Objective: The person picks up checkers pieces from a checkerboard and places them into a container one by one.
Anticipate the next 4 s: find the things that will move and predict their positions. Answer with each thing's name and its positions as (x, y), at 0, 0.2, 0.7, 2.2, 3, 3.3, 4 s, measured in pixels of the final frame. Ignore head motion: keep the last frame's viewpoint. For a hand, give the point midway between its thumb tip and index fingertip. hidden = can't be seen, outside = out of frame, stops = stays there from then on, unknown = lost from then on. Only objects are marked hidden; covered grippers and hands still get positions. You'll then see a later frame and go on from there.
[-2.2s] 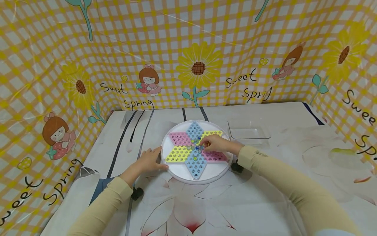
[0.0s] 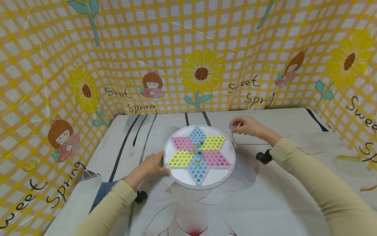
light blue marble: (232, 127) (237, 127) (245, 128) (236, 141) stops
right hand: (240, 129) (245, 128) (252, 129) (247, 132) (230, 139) (225, 143) (215, 153)

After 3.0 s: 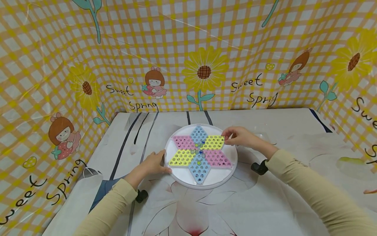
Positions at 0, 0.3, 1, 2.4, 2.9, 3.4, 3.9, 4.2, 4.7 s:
clear whitish marble: (202, 156) (202, 156) (202, 156) (203, 156) (203, 155) (205, 153) (213, 145) (219, 140) (230, 134)
right hand: (232, 139) (227, 143) (217, 152) (213, 156) (213, 157) (216, 154) (223, 146) (228, 141) (239, 134)

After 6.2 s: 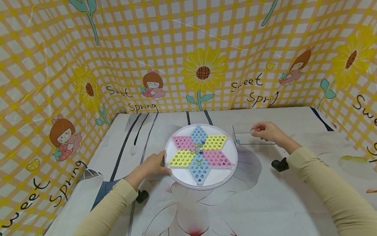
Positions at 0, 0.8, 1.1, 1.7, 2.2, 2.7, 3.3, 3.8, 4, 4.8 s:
clear whitish marble: (253, 132) (237, 137) stops
right hand: (260, 132) (251, 129) (243, 129) (227, 130) (219, 134) (214, 138) (213, 142) (213, 143) (213, 143) (214, 136)

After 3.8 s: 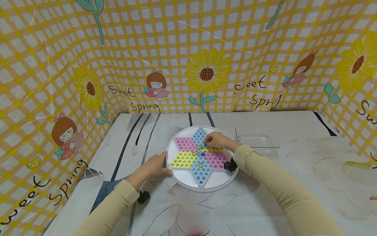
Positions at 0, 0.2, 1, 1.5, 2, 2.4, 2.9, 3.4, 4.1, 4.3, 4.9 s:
dark blue marble: (206, 144) (205, 143) (207, 137) (213, 131) (227, 127) (238, 126) (250, 127) (242, 139) stops
right hand: (216, 145) (216, 145) (216, 138) (221, 132) (234, 127) (244, 127) (255, 128) (260, 131) (252, 131) (245, 132) (227, 135)

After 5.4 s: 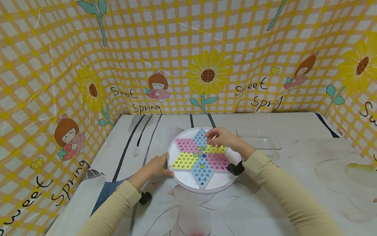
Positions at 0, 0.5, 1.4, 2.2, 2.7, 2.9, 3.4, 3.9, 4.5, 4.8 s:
dark blue marble: (204, 156) (204, 156) (204, 155) (204, 155) (206, 150) (209, 148) (219, 142) (231, 139) (245, 136) (249, 136)
right hand: (216, 140) (212, 146) (213, 154) (214, 156) (216, 150) (218, 149) (228, 143) (239, 139) (252, 136) (256, 137)

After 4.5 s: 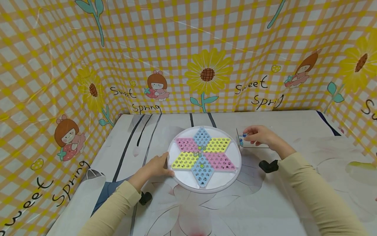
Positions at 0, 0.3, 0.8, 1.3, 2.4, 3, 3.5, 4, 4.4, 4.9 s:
green marble: (202, 166) (202, 166) (202, 166) (202, 166) (202, 166) (202, 166) (202, 166) (202, 166) (203, 162) (208, 154)
right hand: (252, 135) (256, 136) (259, 137) (251, 136) (219, 152) (212, 161) (212, 166) (212, 166) (214, 164) (218, 155)

